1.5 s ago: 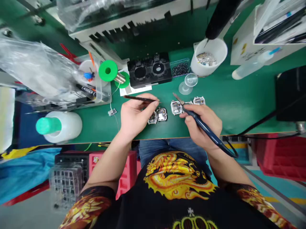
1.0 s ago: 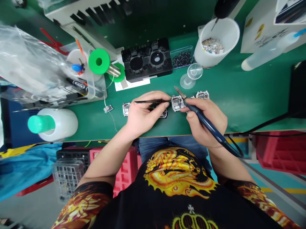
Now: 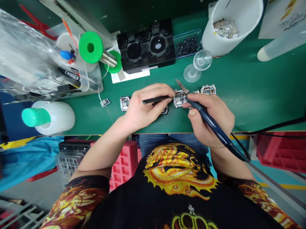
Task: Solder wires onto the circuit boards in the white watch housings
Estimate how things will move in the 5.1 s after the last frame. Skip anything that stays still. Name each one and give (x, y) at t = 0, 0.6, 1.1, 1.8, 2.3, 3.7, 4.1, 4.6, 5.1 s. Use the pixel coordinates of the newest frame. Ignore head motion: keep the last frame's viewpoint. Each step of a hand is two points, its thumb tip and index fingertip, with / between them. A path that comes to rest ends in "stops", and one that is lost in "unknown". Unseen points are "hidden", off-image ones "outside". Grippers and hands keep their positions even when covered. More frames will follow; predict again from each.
black tweezers: (158, 99) (158, 100) (154, 95) (150, 86) (147, 82) (150, 84) (150, 84) (155, 88) (157, 87)
blue soldering iron: (210, 122) (210, 123) (211, 122) (197, 114) (197, 114) (204, 114) (204, 114) (205, 115) (213, 120)
left hand: (172, 99)/(177, 99) (172, 100)/(179, 99) (172, 98)/(176, 96) (173, 93)/(172, 92) (173, 90)/(170, 88) (175, 95)/(171, 91) (174, 95)/(171, 91) (174, 96)/(174, 96) (176, 97)/(176, 96)
right hand: (188, 112)/(186, 98) (188, 112)/(186, 98) (190, 111)/(187, 97) (182, 114)/(180, 91) (182, 113)/(181, 91) (190, 113)/(190, 88) (191, 113)/(191, 88) (190, 114)/(191, 89) (193, 115)/(195, 97)

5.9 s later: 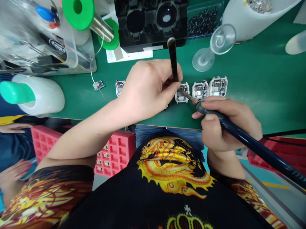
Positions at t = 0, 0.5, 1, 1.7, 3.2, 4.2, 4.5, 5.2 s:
black tweezers: (174, 62) (178, 62) (178, 62) (179, 62) (152, 75) (157, 67) (157, 65) (154, 67)
blue soldering iron: (239, 134) (239, 135) (239, 136) (238, 138) (205, 119) stops
left hand: (182, 86)/(181, 86) (181, 87)/(181, 88) (181, 86)/(181, 88) (180, 84)/(180, 86) (175, 91)/(176, 88) (183, 89)/(176, 88) (185, 88)/(176, 86) (177, 90)/(177, 88)
right hand: (201, 113)/(200, 105) (200, 112)/(197, 103) (198, 112)/(196, 102) (199, 114)/(195, 106) (186, 114)/(189, 90) (187, 114)/(189, 90) (187, 114)/(189, 90) (188, 112)/(190, 91)

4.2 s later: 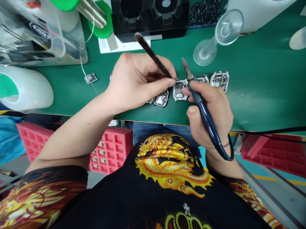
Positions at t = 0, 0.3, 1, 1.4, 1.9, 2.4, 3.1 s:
black tweezers: (156, 59) (156, 56) (152, 59) (159, 54) (173, 43) (177, 47) (178, 47)
blue soldering iron: (206, 114) (205, 115) (206, 115) (206, 115) (207, 116) (230, 136) (227, 137)
left hand: (184, 83)/(175, 83) (186, 82)/(176, 81) (176, 84)/(176, 82) (179, 84)/(177, 83) (182, 80)/(178, 81) stops
right hand: (186, 111)/(190, 84) (187, 110)/(190, 85) (188, 109)/(190, 85) (189, 109)/(190, 85) (191, 112)/(193, 86) (201, 120)/(206, 109) (194, 115)/(194, 107)

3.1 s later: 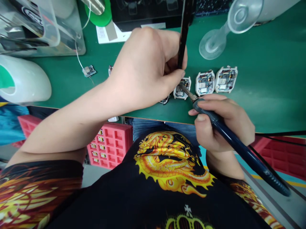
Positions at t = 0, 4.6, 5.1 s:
black tweezers: (184, 36) (176, 57) (178, 38)
left hand: (186, 76)/(181, 76) (203, 79)/(202, 78) (210, 68)/(205, 64)

